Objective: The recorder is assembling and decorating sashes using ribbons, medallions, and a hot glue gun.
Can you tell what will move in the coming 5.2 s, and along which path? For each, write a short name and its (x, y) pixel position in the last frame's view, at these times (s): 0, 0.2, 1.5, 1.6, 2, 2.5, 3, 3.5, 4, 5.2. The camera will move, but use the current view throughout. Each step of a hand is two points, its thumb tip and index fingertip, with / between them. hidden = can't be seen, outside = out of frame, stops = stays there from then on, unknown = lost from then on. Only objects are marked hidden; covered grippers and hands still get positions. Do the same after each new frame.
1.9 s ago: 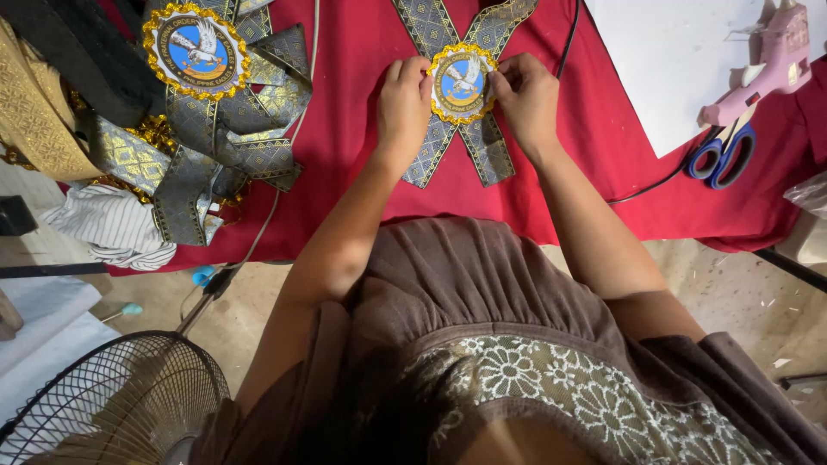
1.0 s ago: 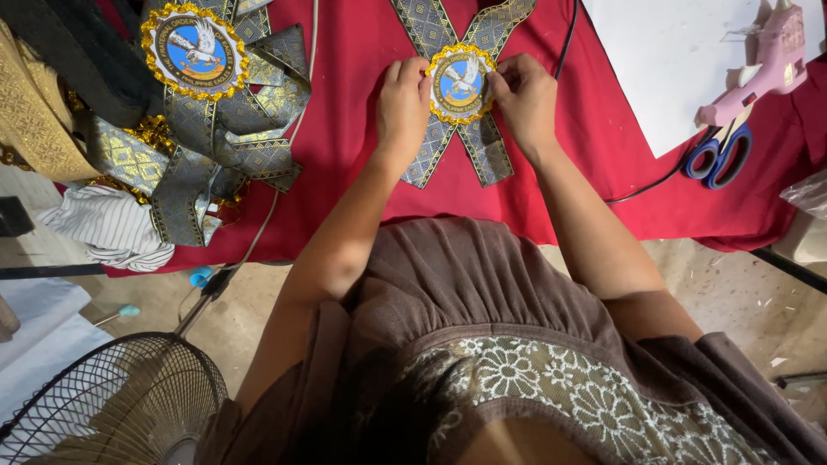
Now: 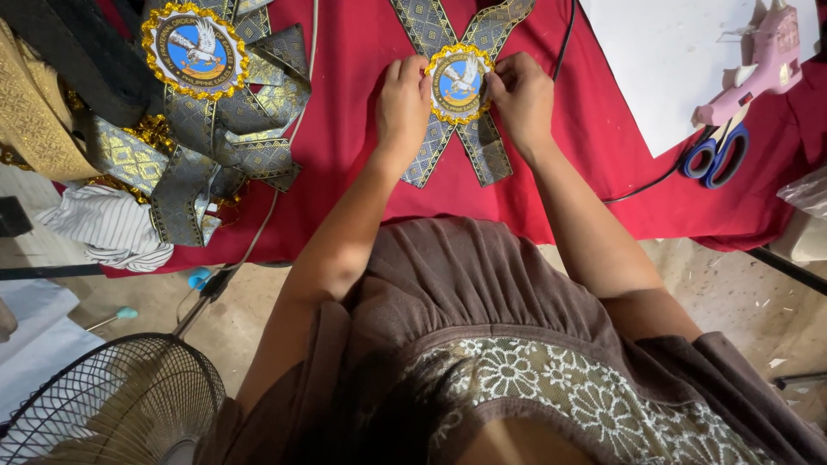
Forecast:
left hand: (428, 77)/(422, 63) (428, 76)/(422, 58) (447, 113)/(445, 66) (445, 114)/(444, 67) (446, 116)/(447, 70) (446, 152)/(447, 122) (453, 129)/(453, 92) (501, 78)/(485, 93) (575, 119)/(575, 107) outside
right hand: (491, 74)/(503, 74) (490, 77)/(504, 71) (464, 98)/(465, 61) (463, 101)/(464, 63) (474, 100)/(469, 60) (476, 152)/(467, 127) (467, 133)/(460, 97) (473, 153)/(467, 122) (591, 130)/(576, 110) (572, 77)/(571, 63)

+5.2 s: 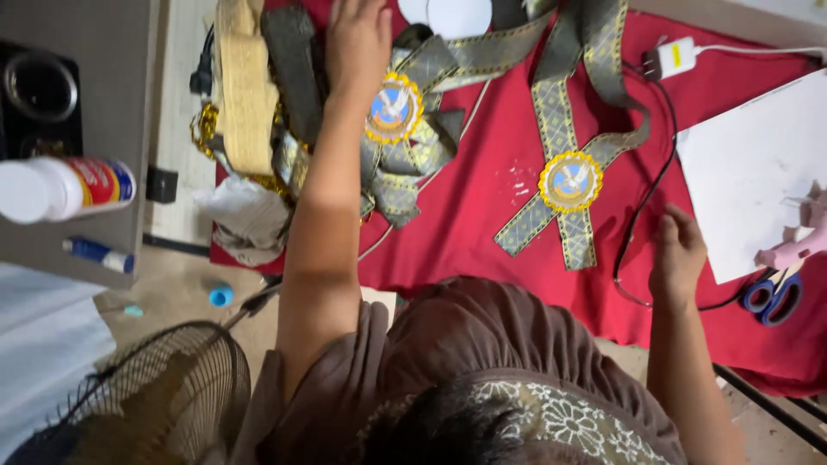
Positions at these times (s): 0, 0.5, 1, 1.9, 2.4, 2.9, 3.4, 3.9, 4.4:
pink hot glue gun: (811, 235) (811, 235) (811, 235) outside outside outside (810, 224) (768, 212) (762, 200)
long translucent glue stick: hidden hidden hidden outside outside outside outside outside (814, 273)
right hand: (667, 219)/(666, 208) (694, 259)/(690, 249) (702, 246)/(700, 235) outside outside outside (752, 238)/(758, 230) (726, 218)/(746, 215) (635, 244)/(659, 221)

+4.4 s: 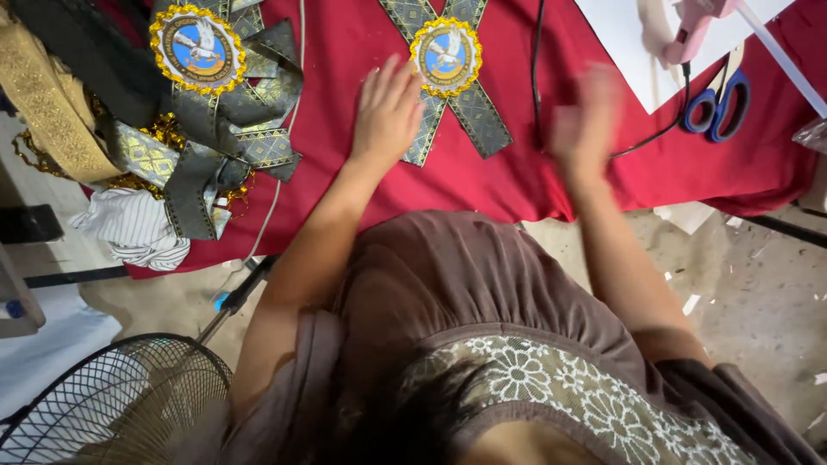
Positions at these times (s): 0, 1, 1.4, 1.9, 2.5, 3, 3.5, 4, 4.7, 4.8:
left hand: (418, 103)/(415, 72) (423, 70)/(417, 18) (422, 71)/(416, 16) (420, 69)/(417, 16) (407, 58)/(404, 16) (419, 134)/(415, 96) (424, 115)/(422, 94) (427, 91)/(423, 50) (427, 82)/(428, 35) (427, 78)/(430, 32)
right hand: (568, 108)/(584, 73) (443, 71)/(444, 29) (442, 72)/(440, 31) (440, 74)/(438, 29) (468, 61)/(459, 28) (455, 135)/(451, 97) (454, 118)/(454, 95) (445, 80)/(442, 42) stops

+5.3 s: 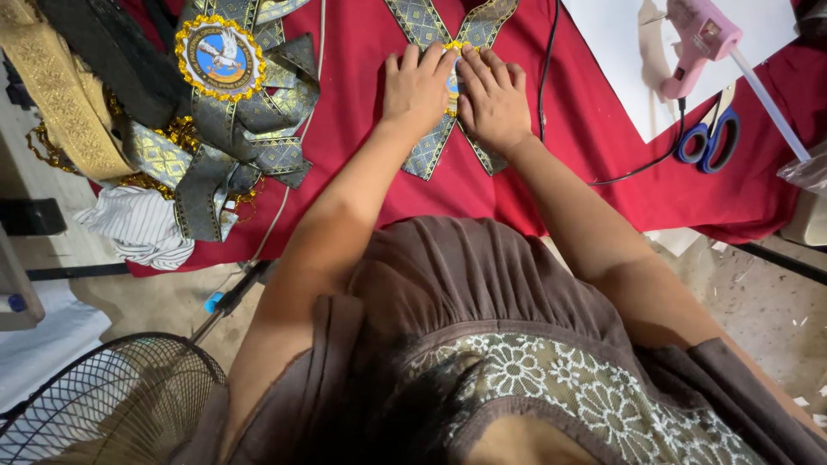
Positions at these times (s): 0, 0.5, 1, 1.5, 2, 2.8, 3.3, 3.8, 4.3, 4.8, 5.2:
grey and gold ribbon sash with eagle medallion: (454, 78) (454, 78) (456, 57) (420, 66) (409, 65) (448, 70) (438, 77) (455, 62) (446, 60) (467, 87) (487, 88)
long translucent glue stick: (770, 103) (770, 103) (776, 91) (790, 72) (746, 112) stops
left hand: (440, 81)/(448, 47) (474, 117)/(465, 92) (485, 87)/(480, 72) (413, 82)/(407, 80) (400, 80)/(405, 57) (460, 104)/(467, 86) (456, 106)/(437, 72) (445, 101)/(441, 67) (454, 105)/(449, 70) (438, 96)/(406, 58) (459, 111)/(473, 95)
right hand: (462, 97)/(462, 56) (572, 77)/(572, 62) (701, 49)/(738, 50) (684, 43)/(695, 34) (657, 85)/(700, 73) (519, 77)/(536, 57) (481, 68)/(489, 32) (461, 72)/(462, 60) (475, 70)/(471, 75) (505, 70)/(497, 61) (526, 79)/(521, 64)

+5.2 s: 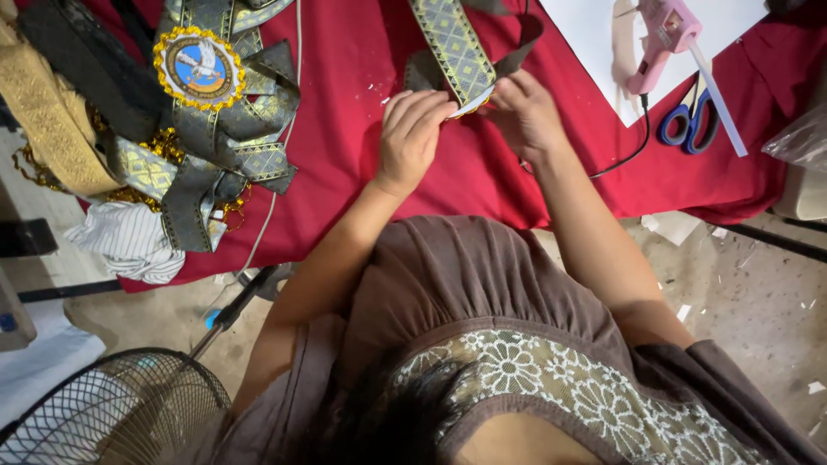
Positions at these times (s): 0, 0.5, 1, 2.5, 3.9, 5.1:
grey and gold ribbon sash with eagle medallion: (465, 94) (453, 99) (455, 103) (447, 104) (443, 130) (445, 128)
pink hot glue gun: (667, 27) (675, 33) (666, 50) (534, 68) (677, 49) (678, 51)
long translucent glue stick: (718, 98) (724, 102) hidden (594, 27) (727, 130) (727, 123)
left hand: (438, 117)/(450, 101) (441, 126)/(447, 106) (437, 126)/(447, 107) (436, 121)/(445, 108) (426, 107)/(437, 108) (426, 98)/(436, 105)
right hand: (504, 84)/(498, 69) (647, 31)/(656, 27) (637, 67)/(663, 58) (535, 89)/(539, 72) (647, 71)/(672, 60) (510, 125)/(497, 127)

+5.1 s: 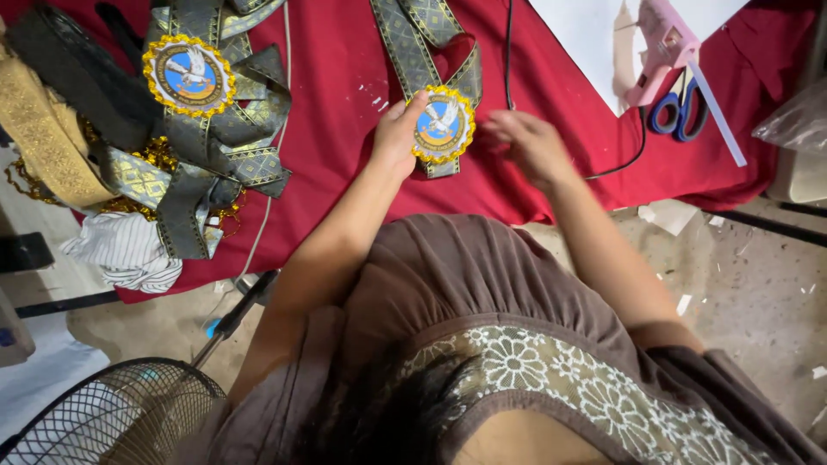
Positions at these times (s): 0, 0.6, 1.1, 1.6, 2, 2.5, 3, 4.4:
grey and gold ribbon sash with eagle medallion: (441, 124) (439, 131) (454, 91) (437, 68) (433, 48) (419, 47) stops
pink hot glue gun: (668, 43) (668, 43) (668, 43) (668, 43) (668, 43) (675, 25) (659, 13) (496, 46)
long translucent glue stick: (717, 112) (717, 112) (717, 112) (717, 112) (717, 112) (767, 58) (776, 40) (659, 17)
white sheet of paper: (610, 28) (610, 28) (610, 28) (610, 28) (610, 28) (610, 28) (634, 49) (645, 47)
left hand: (422, 95)/(432, 102) (423, 95)/(432, 99) (430, 113)/(416, 78) (414, 90)/(440, 97) (424, 83)/(437, 71) (397, 71)/(416, 80) (398, 73)/(416, 69) (405, 77)/(423, 77)
right hand: (505, 119)/(492, 122) (459, 101)/(450, 102) (508, 58)/(476, 70) (456, 102)/(449, 76) (536, 75)/(533, 66) (642, 39)/(661, 27) (635, 44)/(650, 25) (493, 72)/(497, 76)

